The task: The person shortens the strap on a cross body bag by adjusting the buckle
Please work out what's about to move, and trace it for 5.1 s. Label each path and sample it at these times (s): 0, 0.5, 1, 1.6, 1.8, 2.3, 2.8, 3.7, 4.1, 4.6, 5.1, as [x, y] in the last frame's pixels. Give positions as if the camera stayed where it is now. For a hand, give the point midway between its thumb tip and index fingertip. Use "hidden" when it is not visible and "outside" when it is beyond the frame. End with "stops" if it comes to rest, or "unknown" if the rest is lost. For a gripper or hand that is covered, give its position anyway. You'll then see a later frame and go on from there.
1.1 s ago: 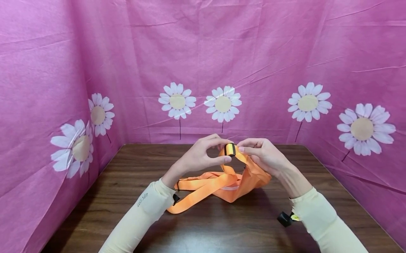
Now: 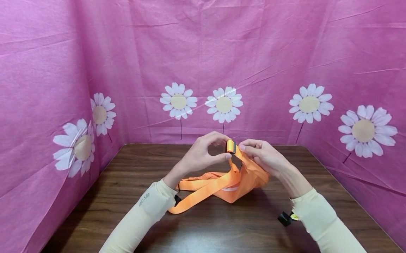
orange crossbody bag: [241, 183] [240, 182] [239, 182] [238, 181] [238, 181] [235, 181] [234, 180] [238, 173] [239, 169] [243, 166] [247, 165]
left hand: [236, 151] [234, 151] [237, 155] [235, 152] [235, 153] [237, 156] [236, 154] [238, 156] [235, 152] [231, 152] [226, 150]
right hand: [243, 150] [243, 154] [241, 154] [242, 153] [242, 153] [241, 153] [239, 152] [247, 141] [253, 137] [264, 130] [269, 128]

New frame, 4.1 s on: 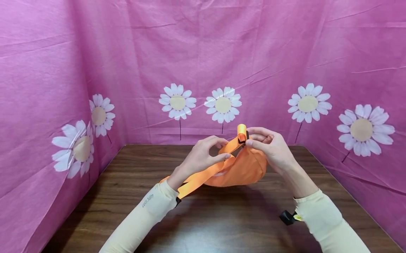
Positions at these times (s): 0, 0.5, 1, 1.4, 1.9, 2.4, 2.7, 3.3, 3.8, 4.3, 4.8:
orange crossbody bag: [237, 169] [241, 165] [245, 165] [243, 169] [247, 167] [264, 160] [263, 157] [245, 149] [230, 149] [227, 156] [226, 132]
left hand: [234, 152] [229, 152] [225, 150] [238, 154] [228, 144] [204, 133] [185, 124] [166, 116] [168, 117] [172, 118] [181, 113]
right hand: [251, 136] [262, 130] [267, 128] [259, 133] [269, 124] [299, 112] [312, 108] [302, 114] [281, 126] [277, 139] [273, 118]

